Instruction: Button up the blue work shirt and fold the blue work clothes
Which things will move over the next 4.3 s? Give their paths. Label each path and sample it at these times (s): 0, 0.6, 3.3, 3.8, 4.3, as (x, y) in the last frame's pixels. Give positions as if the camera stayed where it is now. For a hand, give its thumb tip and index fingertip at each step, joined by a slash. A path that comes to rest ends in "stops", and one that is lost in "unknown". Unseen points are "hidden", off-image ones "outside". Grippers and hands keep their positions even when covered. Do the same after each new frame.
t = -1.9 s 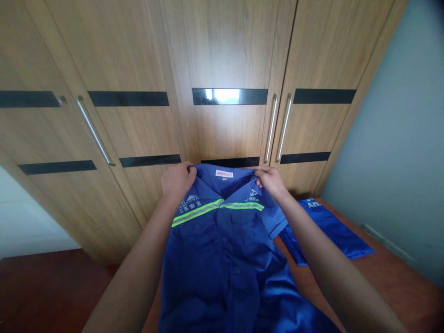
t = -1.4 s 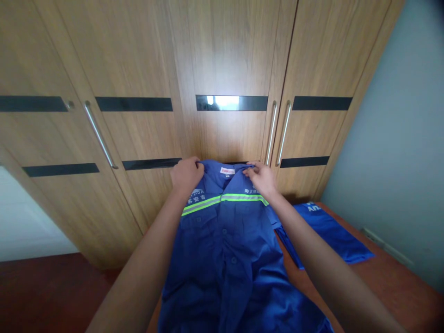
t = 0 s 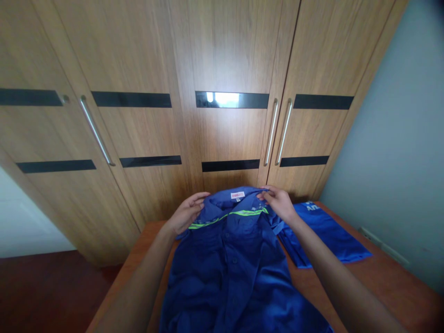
blue work shirt with reflective stripe: (230, 261) (230, 256) (233, 296) (232, 295) (236, 295)
left hand: (207, 206)/(210, 196) (200, 208)/(207, 187) unknown
right hand: (263, 193)/(259, 189) (258, 188)/(255, 185) outside outside (325, 325)/(315, 308)

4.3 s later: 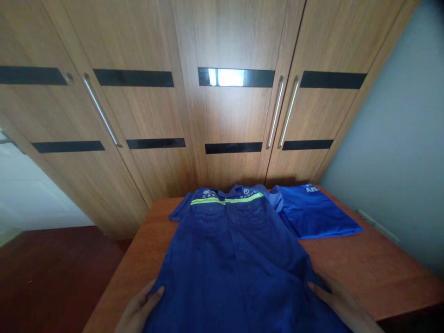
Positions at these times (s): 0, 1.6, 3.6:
blue work shirt with reflective stripe: (234, 257) (226, 242) (222, 235)
right hand: (310, 278)/(303, 267) (291, 244)/(287, 241) (241, 193)/(241, 194)

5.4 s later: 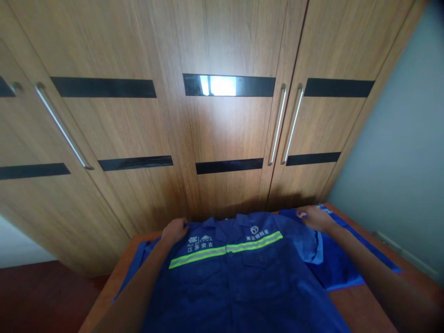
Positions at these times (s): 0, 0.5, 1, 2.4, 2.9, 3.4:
left hand: (187, 226)/(187, 226) (187, 224)/(188, 225) (182, 229)/(181, 234) unknown
right hand: (300, 217)/(296, 218) (261, 212)/(264, 215) (260, 211)/(259, 210) (242, 249)/(240, 236) (242, 242)/(240, 231) (234, 249)/(235, 234)

